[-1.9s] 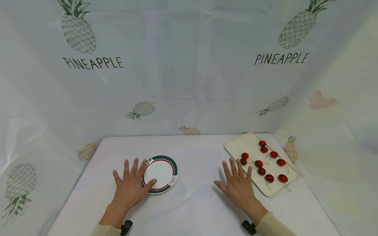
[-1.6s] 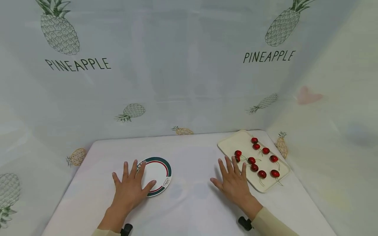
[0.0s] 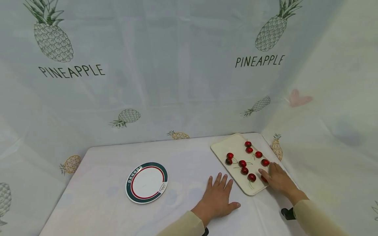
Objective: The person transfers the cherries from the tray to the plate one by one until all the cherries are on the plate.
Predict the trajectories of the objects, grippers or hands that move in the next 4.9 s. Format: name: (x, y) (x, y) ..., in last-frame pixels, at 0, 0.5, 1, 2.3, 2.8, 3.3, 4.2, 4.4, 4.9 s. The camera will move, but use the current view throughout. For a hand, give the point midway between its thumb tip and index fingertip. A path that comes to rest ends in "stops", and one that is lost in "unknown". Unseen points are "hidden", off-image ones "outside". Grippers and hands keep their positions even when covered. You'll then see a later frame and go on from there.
cream rectangular tray: (244, 163) (224, 163) (207, 169) (196, 175) stops
red cherry: (242, 164) (220, 163) (200, 168) (191, 175) stops
red cherry: (263, 179) (235, 182) (214, 189) (203, 198) stops
dark red cherry: (252, 178) (219, 178) (199, 183) (189, 191) stops
left hand: (239, 195) (223, 199) (200, 206) (184, 215) (173, 207) (138, 182) (121, 171) (122, 173) (128, 175)
right hand: (269, 169) (248, 183) (230, 194) (219, 205) (219, 200) stops

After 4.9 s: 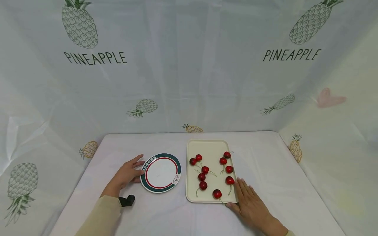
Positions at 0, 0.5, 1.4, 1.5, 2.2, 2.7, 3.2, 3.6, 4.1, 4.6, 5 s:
red cherry: (205, 170) (205, 170) (205, 170) (205, 170) (205, 170) (205, 170) (205, 170) (205, 167) (200, 162) (189, 160) (174, 163)

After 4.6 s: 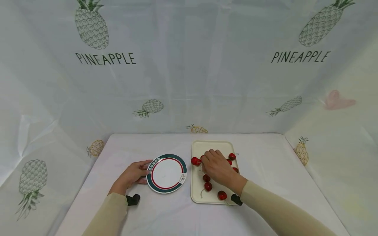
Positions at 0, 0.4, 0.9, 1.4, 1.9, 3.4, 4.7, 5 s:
red cherry: (194, 161) (179, 163) (160, 172) (155, 174) stops
right hand: (206, 166) (190, 166) (169, 174) (164, 176) (162, 174) (183, 169) (232, 209) (233, 210)

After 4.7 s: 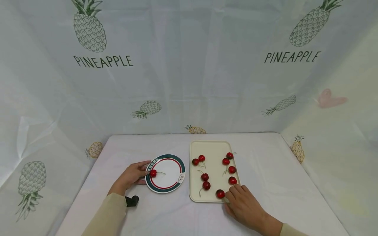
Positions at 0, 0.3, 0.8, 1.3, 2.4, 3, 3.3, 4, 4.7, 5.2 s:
red cherry: (220, 194) (220, 194) (221, 194) (219, 198) (206, 171) (199, 167) (190, 165) (171, 161) (157, 164) (155, 165)
right hand: (229, 206) (230, 207) (232, 206) (233, 204) (220, 177) (211, 172) (202, 170) (181, 165) (164, 166) (163, 167)

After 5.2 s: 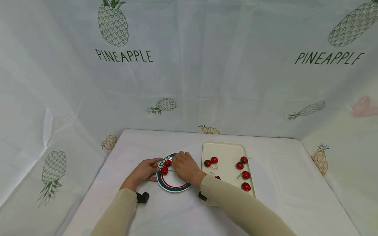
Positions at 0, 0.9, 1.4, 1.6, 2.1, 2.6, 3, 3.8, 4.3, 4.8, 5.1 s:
right hand: (175, 166) (174, 166) (179, 165) (186, 167) (214, 169) (214, 192) (216, 196) (232, 190) (227, 187) (228, 189) (229, 191)

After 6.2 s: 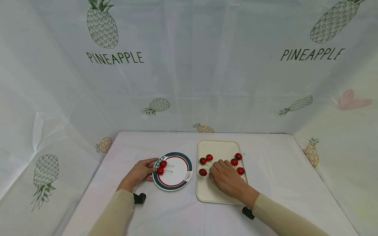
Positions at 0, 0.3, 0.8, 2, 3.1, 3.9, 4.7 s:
dark red cherry: (203, 172) (196, 168) (182, 161) (168, 159) stops
right hand: (213, 176) (207, 172) (193, 164) (175, 160) (176, 161) (185, 162) (221, 172)

